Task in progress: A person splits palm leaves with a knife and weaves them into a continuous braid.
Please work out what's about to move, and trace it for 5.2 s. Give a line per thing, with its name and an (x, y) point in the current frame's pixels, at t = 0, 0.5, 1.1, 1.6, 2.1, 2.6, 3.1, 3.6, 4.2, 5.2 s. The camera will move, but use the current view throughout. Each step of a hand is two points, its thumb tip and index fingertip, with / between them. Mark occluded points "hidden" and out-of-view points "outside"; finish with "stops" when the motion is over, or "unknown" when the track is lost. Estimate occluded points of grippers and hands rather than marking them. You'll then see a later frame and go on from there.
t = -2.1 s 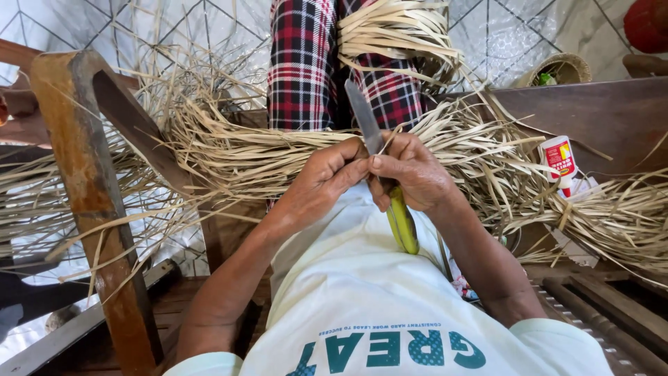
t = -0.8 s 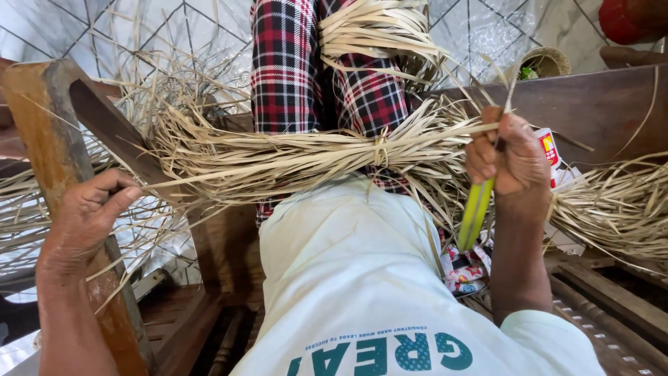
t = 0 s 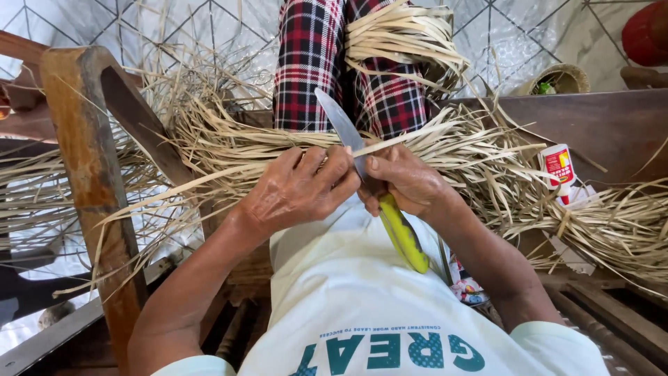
knife with yellow-green handle: (374, 182) (402, 169) (449, 175) (440, 162) (435, 160) (456, 158) (417, 162) (421, 158) (396, 157) (390, 165)
long dried palm leaf strip: (313, 160) (313, 175) (298, 150) (352, 145) (346, 156) (313, 145) (344, 155) (309, 158) (347, 155) (370, 162)
left hand: (345, 157)/(347, 160) (274, 184)/(274, 194) (142, 146)/(144, 156) (355, 145)/(368, 136) (363, 153)/(358, 155) (309, 144)/(306, 150) (360, 148)/(369, 134) (312, 159)/(309, 167) (328, 147)/(326, 125) (371, 160)/(373, 171)
right hand: (365, 166)/(353, 168) (392, 143)/(392, 155) (448, 140)/(452, 147) (446, 136)/(437, 154) (425, 150)/(426, 152) (454, 143)/(451, 146) (412, 149)/(409, 152) (412, 142)/(411, 146) (380, 142)/(382, 145) (373, 165)/(387, 166)

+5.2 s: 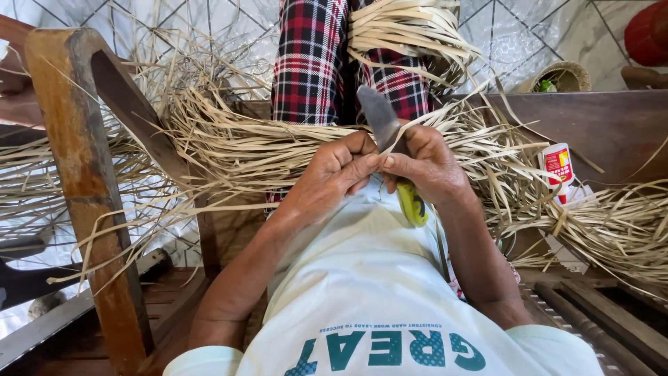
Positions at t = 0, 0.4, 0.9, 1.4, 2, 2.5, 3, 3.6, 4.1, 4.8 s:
knife with yellow-green handle: (396, 160) (398, 167) (454, 163) (484, 160) (377, 164) (383, 168) (469, 158) (406, 152) (475, 131) (390, 164)
long dried palm leaf strip: (376, 157) (351, 186) (324, 174) (263, 101) (333, 145) (320, 162) (288, 143) (318, 120) (307, 132) (301, 124)
left hand: (378, 155)/(380, 166) (342, 195)/(346, 205) (231, 201)/(239, 205) (231, 125)/(236, 132) (347, 149)/(351, 148) (321, 162)/(325, 167) (161, 139)/(159, 163) (386, 134)/(397, 129) (355, 145)/(358, 143) (386, 157)/(381, 162)
right hand: (378, 160)/(392, 161) (383, 162)/(398, 168) (454, 136)/(451, 146) (510, 125)/(494, 136) (364, 138)/(359, 149) (371, 148)/(369, 160) (471, 122)/(471, 137) (402, 120)/(395, 130) (480, 99)/(477, 112) (376, 158)/(371, 151)

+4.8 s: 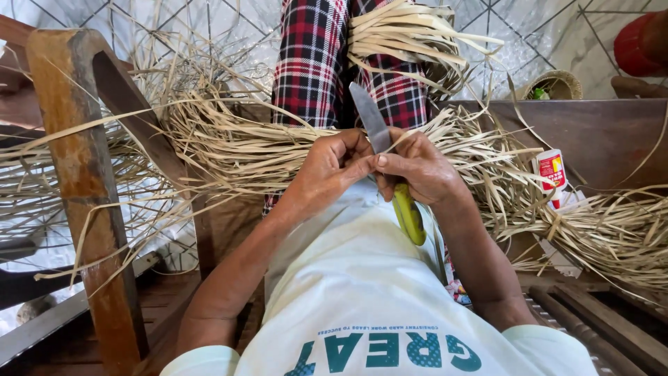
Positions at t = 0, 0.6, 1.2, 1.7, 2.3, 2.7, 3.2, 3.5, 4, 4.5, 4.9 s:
knife with yellow-green handle: (389, 166) (417, 173) (507, 155) (546, 181) (352, 158) (373, 167) (432, 166) (454, 172) (411, 173) (391, 200) (333, 189)
long dried palm leaf strip: (303, 125) (310, 188) (271, 168) (282, 114) (314, 136) (309, 151) (263, 144) (249, 139) (227, 130) (362, 159) (280, 98)
left hand: (386, 159)/(381, 163) (307, 197)/(308, 206) (207, 180)/(208, 186) (195, 131)/(196, 137) (320, 135)/(329, 138) (315, 147)/(315, 159) (166, 154)/(169, 160) (71, 148)/(84, 168) (165, 116)/(188, 129) (380, 145)/(383, 153) (287, 94)/(301, 97)
right hand: (376, 160)/(371, 153) (410, 155)/(408, 163) (508, 138)/(505, 150) (554, 142)/(555, 161) (341, 140)/(339, 140) (369, 134)/(369, 148) (433, 122)/(429, 144) (461, 129)/(458, 149) (414, 160)/(409, 159) (414, 173)/(413, 163) (336, 186)/(334, 182)

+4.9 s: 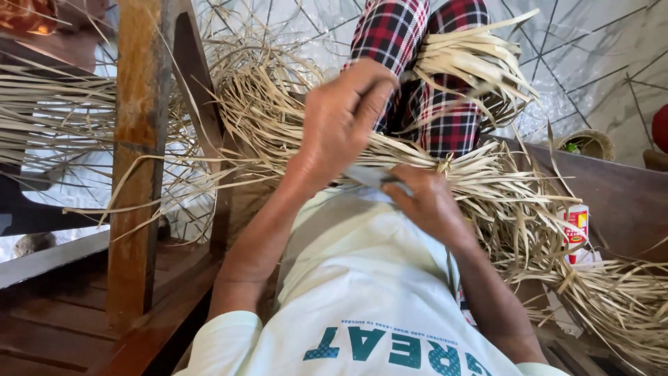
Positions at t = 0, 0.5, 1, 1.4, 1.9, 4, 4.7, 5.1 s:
long dried palm leaf strip: (376, 86) (441, 151) (428, 67) (431, 153) (393, 175) (350, 72) (369, 88) (373, 93)
left hand: (385, 83)/(394, 89) (432, 151)/(424, 155) (340, 99)/(334, 109) (427, 151)/(427, 144) (408, 174)/(422, 166) (344, 54)/(375, 61) (345, 58)/(372, 71) (332, 51)/(360, 62)
right hand: (389, 184)/(386, 180) (587, 161)/(575, 159) (648, 166)/(590, 171) (462, 150)/(439, 146) (397, 199)/(417, 223) (544, 194)/(519, 182) (488, 208)/(487, 208) (521, 224)/(519, 224)

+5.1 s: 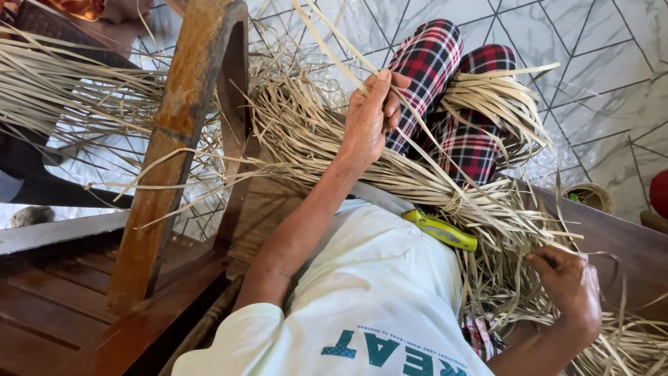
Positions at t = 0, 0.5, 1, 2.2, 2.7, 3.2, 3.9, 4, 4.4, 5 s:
long dried palm leaf strip: (407, 117) (408, 124) (415, 114) (369, 114) (364, 116) (354, 108) (386, 102) (388, 97) stops
left hand: (385, 74)/(407, 87) (387, 77)/(408, 93) (434, 114)/(454, 128) (313, 25)/(340, 30) (297, 24)/(322, 38) outside/(204, 5) (433, 152)/(403, 112) (423, 159)/(414, 137) (420, 132)/(438, 138) (392, 112)/(430, 124)
right hand: (529, 260)/(527, 260) (538, 268)/(546, 272) (431, 167)/(433, 158) (456, 202)/(458, 213) (462, 204)/(465, 214) (488, 194)/(485, 198) (462, 158)/(454, 167) (463, 157)/(455, 167) (450, 160)/(443, 167) (464, 164)/(460, 171)

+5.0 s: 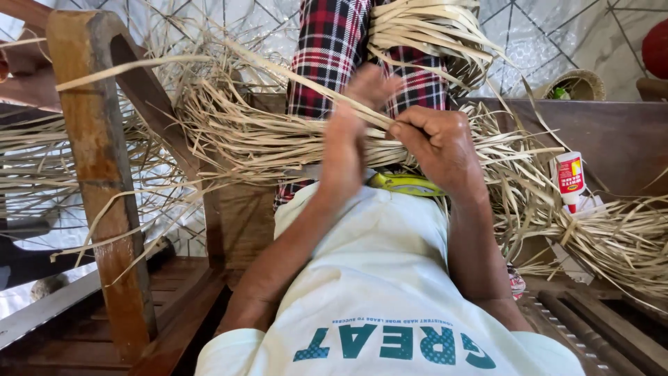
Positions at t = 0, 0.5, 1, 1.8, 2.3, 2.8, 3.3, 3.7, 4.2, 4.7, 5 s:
knife with yellow-green handle: (372, 179) (372, 179) (372, 179) (372, 179) (372, 179) (376, 182) (434, 188) (473, 227) (437, 189) (420, 173) (399, 140)
long dried palm leaf strip: (292, 77) (270, 80) (280, 76) (300, 82) (283, 81) (267, 73) (257, 70) (253, 68) (277, 81) (283, 90) (296, 99)
left hand: (303, 89)/(352, 87) (274, 76)/(286, 27) (342, 97)/(349, 58) (298, 74)/(336, 80) (265, 61)/(294, 78) (249, 60)/(280, 61) (235, 57)/(266, 54) (227, 55)/(258, 48) (259, 69)/(295, 62) (268, 81)/(308, 74) (287, 89)/(327, 91)
right hand: (393, 125)/(392, 133) (393, 125)/(394, 137) (372, 117)/(372, 123) (395, 124)/(379, 123) (400, 145)/(391, 140) (379, 194)/(382, 181) (417, 205)/(415, 205) (448, 224)/(444, 221) (432, 188)/(425, 190) (413, 167)/(401, 159) (394, 130)/(383, 120)

